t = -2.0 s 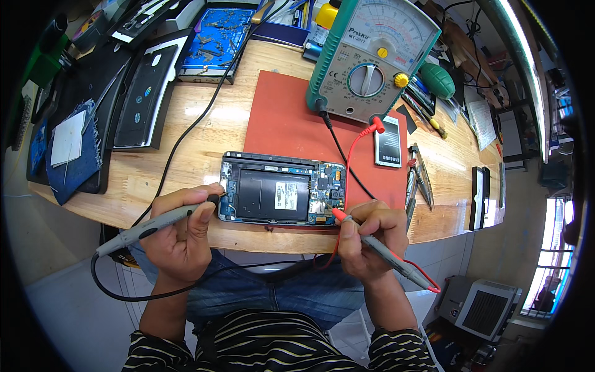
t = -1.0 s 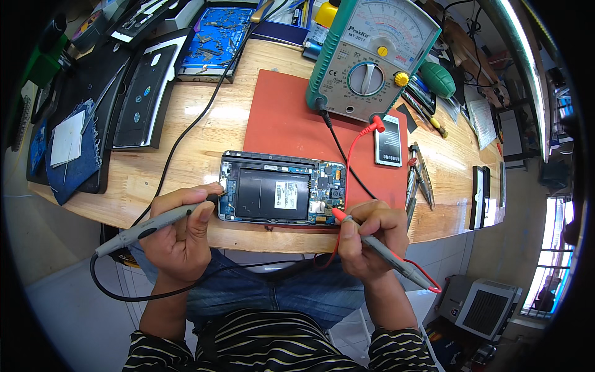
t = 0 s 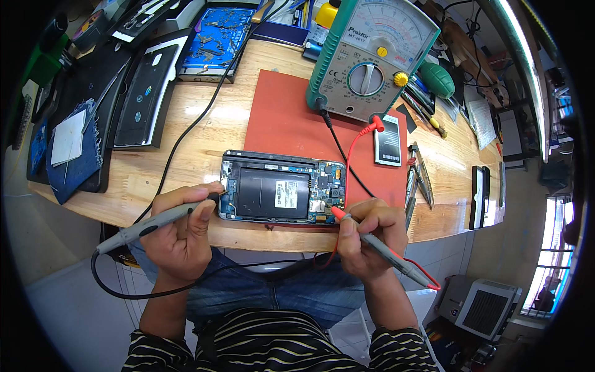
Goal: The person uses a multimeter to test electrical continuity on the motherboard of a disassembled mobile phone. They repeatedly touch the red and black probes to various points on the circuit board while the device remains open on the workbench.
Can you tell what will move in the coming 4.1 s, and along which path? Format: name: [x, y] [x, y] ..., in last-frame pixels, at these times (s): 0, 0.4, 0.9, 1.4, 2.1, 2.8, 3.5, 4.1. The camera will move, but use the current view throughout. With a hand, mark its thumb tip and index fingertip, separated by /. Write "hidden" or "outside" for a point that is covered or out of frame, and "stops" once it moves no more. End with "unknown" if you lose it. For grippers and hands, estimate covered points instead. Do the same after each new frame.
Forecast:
grey multimeter probe with red tip and lead: [382, 248] [383, 248] [383, 248] [383, 249] [383, 248] [385, 248] [384, 248] [413, 231]
right hand: [338, 219]/[363, 220] [340, 219]/[363, 220] [340, 218]/[363, 220] [340, 218]/[363, 220] [339, 219]/[362, 221] [341, 219]/[363, 220] [340, 218]/[362, 220] [387, 212]/[396, 203]

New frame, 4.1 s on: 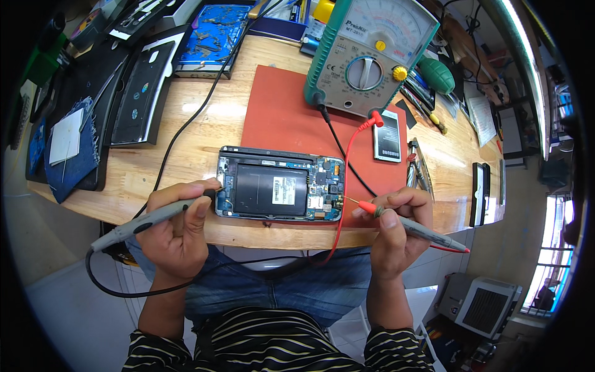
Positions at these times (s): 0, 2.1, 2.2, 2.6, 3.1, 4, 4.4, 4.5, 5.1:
grey multimeter probe with red tip and lead: [413, 228] hidden [394, 236] stops

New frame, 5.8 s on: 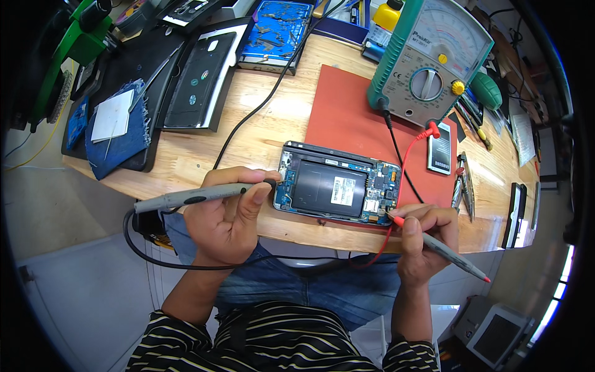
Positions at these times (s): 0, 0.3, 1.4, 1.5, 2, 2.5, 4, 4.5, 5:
grey multimeter probe with black tip and lead: [203, 194] [199, 179] [207, 180] stops
left hand: [264, 187]/[255, 173] [262, 174]/[255, 162] [272, 174]/[264, 162] [272, 174]/[264, 162] [266, 174]/[261, 164] [259, 174]/[254, 163] stops

